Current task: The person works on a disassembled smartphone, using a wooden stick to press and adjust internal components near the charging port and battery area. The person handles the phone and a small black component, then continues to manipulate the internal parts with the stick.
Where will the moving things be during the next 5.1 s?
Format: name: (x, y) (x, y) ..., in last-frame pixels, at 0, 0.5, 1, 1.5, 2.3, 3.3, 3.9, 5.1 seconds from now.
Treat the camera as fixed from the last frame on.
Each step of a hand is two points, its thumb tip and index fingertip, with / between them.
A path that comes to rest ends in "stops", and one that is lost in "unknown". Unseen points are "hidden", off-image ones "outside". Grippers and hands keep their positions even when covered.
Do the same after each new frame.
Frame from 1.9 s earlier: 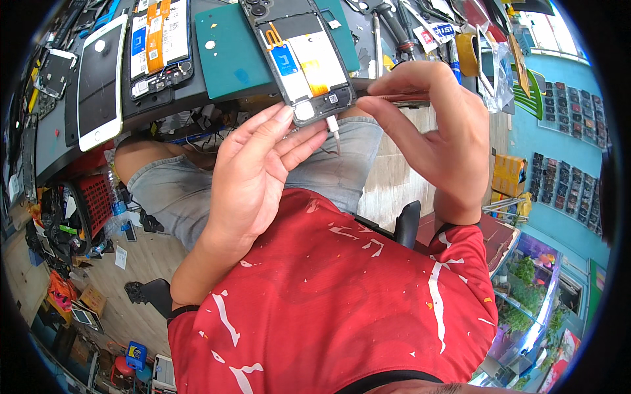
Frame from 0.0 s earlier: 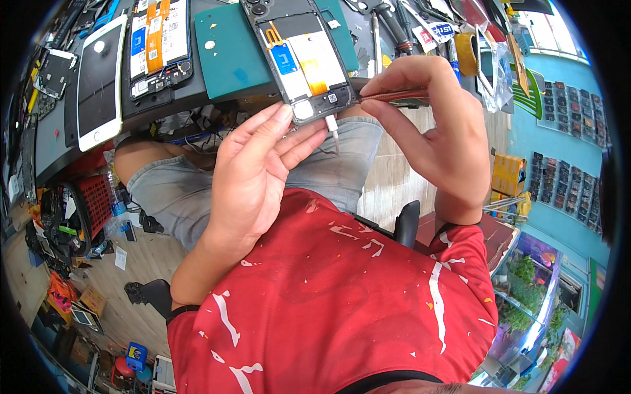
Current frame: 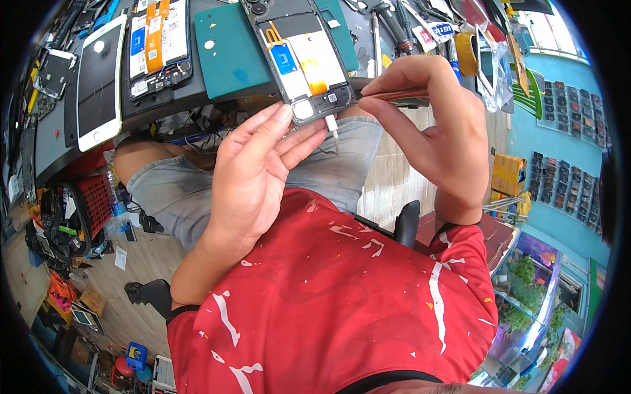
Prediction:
copper-brown stick tool: (402, 96) (397, 90) (398, 90) (396, 89) (395, 89) (398, 89) (466, 82) (447, 67)
right hand: (361, 104)/(385, 80) (368, 101)/(383, 77) (364, 98)/(383, 78) (360, 101)/(381, 79) (368, 98)/(383, 77) (365, 97)/(382, 66) (456, 77)/(480, 63) (442, 68)/(447, 51)

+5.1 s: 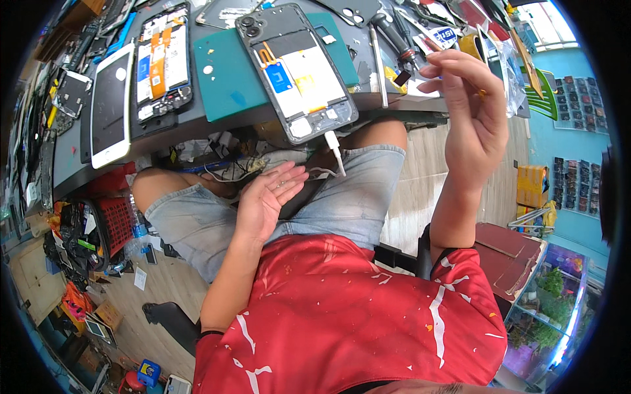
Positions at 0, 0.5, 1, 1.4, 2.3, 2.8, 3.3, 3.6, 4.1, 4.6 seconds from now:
copper-brown stick tool: (452, 74) (425, 38) (407, 67) (300, 143) (277, 166) (274, 172) (402, 73) (394, 58) stops
left hand: (270, 174)/(290, 163) (263, 171)/(278, 163) (238, 181)/(280, 159) (222, 208)/(282, 168) (251, 204)/(286, 186) (254, 204)/(286, 187) (256, 193)/(296, 177) (266, 176)/(295, 167) (259, 173)/(287, 164) (259, 172)/(286, 164)
right hand: (446, 76)/(448, 57) (406, 71)/(406, 56) (368, 155)/(363, 136) (319, 221)/(296, 207) (310, 231)/(301, 211) (306, 237)/(300, 219) (360, 161)/(362, 143) (364, 120)/(366, 107) (364, 127)/(366, 108) (364, 129)/(365, 109)

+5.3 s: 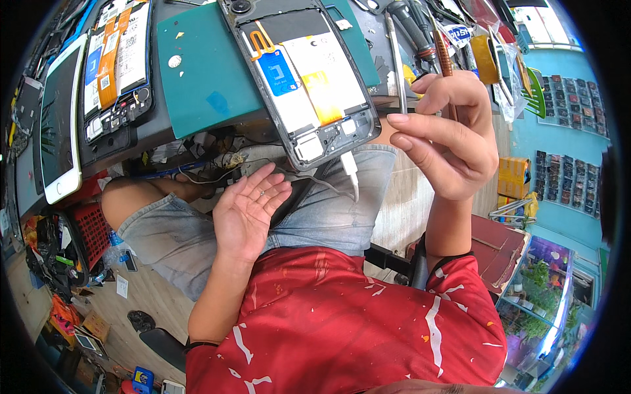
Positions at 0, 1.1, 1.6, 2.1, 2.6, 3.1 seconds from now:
copper-brown stick tool: (446, 67) (441, 75) (440, 74) (437, 71) (482, 105) (464, 125)
right hand: (390, 142)/(394, 116) (381, 141)/(384, 121) (383, 141)/(384, 120) (384, 137)/(387, 117) (532, 137)/(535, 99) (496, 119)/(517, 74)

